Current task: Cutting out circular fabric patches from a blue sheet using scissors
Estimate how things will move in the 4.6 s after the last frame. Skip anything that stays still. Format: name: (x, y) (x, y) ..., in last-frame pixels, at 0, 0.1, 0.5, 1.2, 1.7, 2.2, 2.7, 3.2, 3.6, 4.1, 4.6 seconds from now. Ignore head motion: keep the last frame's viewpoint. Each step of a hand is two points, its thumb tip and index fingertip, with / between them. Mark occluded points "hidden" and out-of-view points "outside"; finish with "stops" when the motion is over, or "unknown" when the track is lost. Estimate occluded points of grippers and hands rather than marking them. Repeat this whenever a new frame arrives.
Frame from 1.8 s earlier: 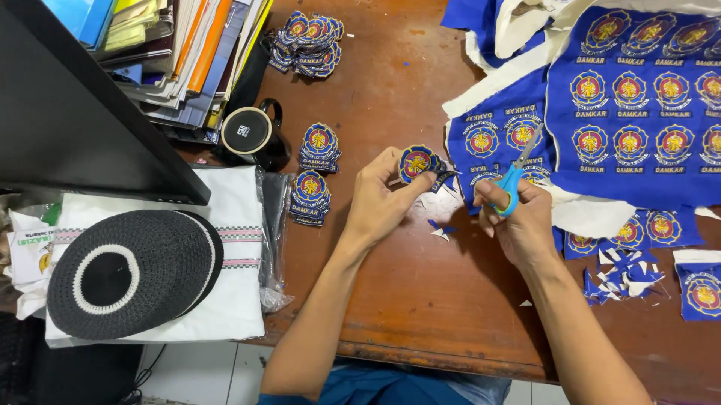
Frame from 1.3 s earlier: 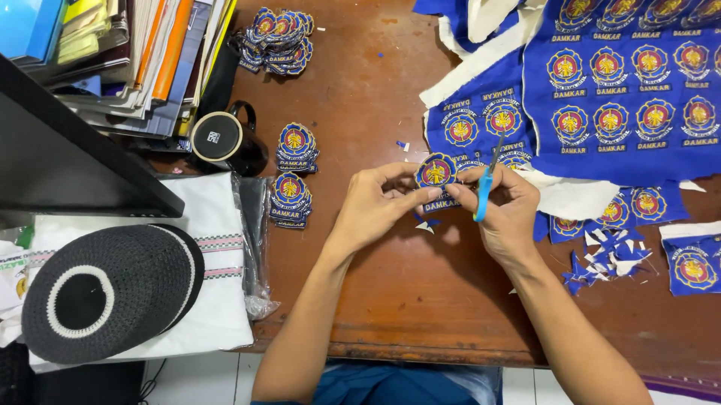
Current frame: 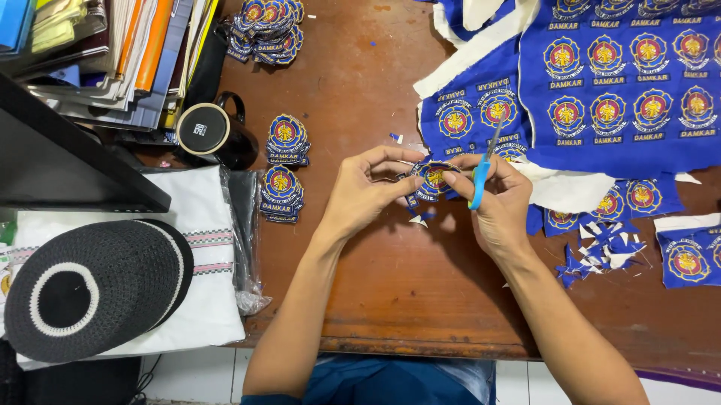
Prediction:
blue-handled scissors: (483, 169) (485, 172) (480, 179) (448, 206) (446, 215) (445, 216) (442, 214) (442, 216) (441, 215) (443, 214) (437, 207)
round embroidered DAMKAR patch: (430, 181) (430, 183) (423, 187) (410, 190) (416, 188) (419, 188) (418, 187) (419, 189) (418, 188) (416, 187) (410, 180)
left hand: (430, 186)/(422, 156) (424, 185)/(420, 159) (429, 173)/(425, 161) (413, 165)/(409, 153) (419, 167)/(415, 159) (420, 164)/(416, 157) (419, 163)/(415, 157) (416, 164)/(411, 157) (416, 164)/(410, 157) (414, 163)/(409, 157) (407, 160)/(402, 150)
right hand: (443, 175)/(465, 182) (442, 173)/(464, 182) (440, 181)/(457, 185) (426, 230)/(432, 220) (422, 229)/(423, 213) (417, 225)/(422, 210) (409, 229)/(414, 213) (413, 226)/(417, 208) (414, 225)/(418, 208) (414, 225)/(419, 207) (408, 220)/(422, 208)

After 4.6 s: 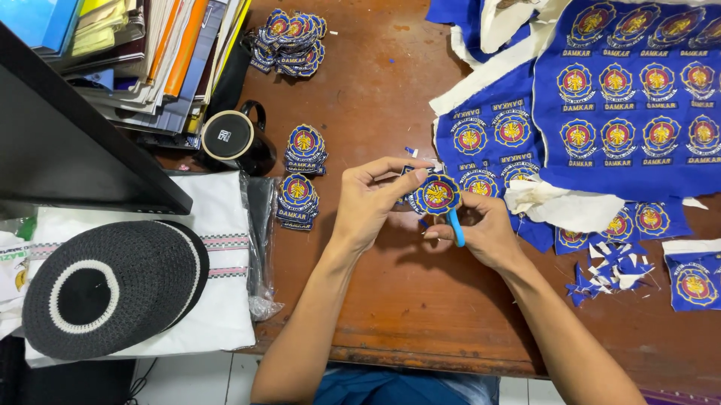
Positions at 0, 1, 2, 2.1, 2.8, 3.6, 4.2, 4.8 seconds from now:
round embroidered DAMKAR patch: (433, 192) (401, 177) (396, 180) stops
left hand: (431, 173)/(425, 163) (419, 167)/(411, 148) (412, 173)/(410, 152) (410, 174)/(407, 153) (414, 177)/(415, 155) stops
right hand: (425, 231)/(439, 220) (428, 249)/(452, 244) (425, 250)/(454, 245) (427, 251)/(454, 244) (433, 257)/(457, 249) stops

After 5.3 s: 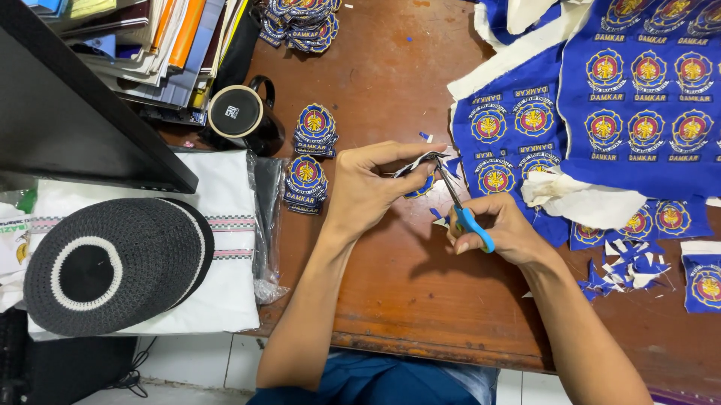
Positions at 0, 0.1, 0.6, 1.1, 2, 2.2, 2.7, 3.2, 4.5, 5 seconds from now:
blue-handled scissors: (462, 210) (462, 210) (461, 209) (461, 209) (474, 194) (477, 192) (465, 199) (460, 208) stops
left hand: (438, 168)/(439, 144) (437, 168)/(438, 144) (437, 167)/(438, 145) (435, 166)/(436, 142) (421, 151)/(420, 133) (427, 148)/(425, 126) (439, 164)/(431, 134) (433, 165)/(424, 135) stops
right hand: (443, 253)/(462, 243) (443, 252)/(462, 242) (441, 249)/(467, 241) (443, 248)/(468, 240) (442, 221)/(463, 225) (441, 213)/(464, 212) (439, 226)/(461, 219) (436, 244)/(458, 233) (437, 239)/(460, 232) (435, 238)/(461, 233)

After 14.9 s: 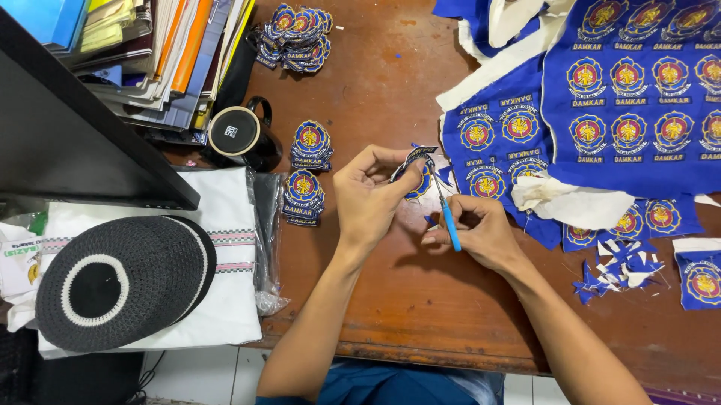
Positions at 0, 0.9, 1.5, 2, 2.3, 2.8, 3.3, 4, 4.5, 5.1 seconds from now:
blue-handled scissors: (446, 208) (448, 207) (449, 207) (449, 207) (448, 208) (449, 208) (450, 209) (450, 207) (451, 205) (511, 189)
round embroidered DAMKAR patch: (415, 174) (423, 175) (424, 175) (424, 175) (423, 175) (424, 175) (424, 176) (425, 175) (417, 170) (449, 191)
left hand: (425, 165)/(412, 153) (429, 166)/(414, 162) (430, 166)/(415, 162) (429, 166)/(416, 161) (429, 165)/(415, 161) (431, 166)/(415, 162) (429, 164)/(415, 161) (429, 166)/(416, 162) (422, 160)/(408, 158) (460, 182)/(446, 175)
right hand: (422, 240)/(445, 237) (420, 235)/(445, 237) (420, 233)/(446, 237) (421, 233)/(446, 237) (420, 234)/(445, 238) (419, 234)/(444, 236) (419, 236)/(443, 238) (420, 232)/(442, 236) (419, 230)/(442, 233) (468, 187)/(493, 200)

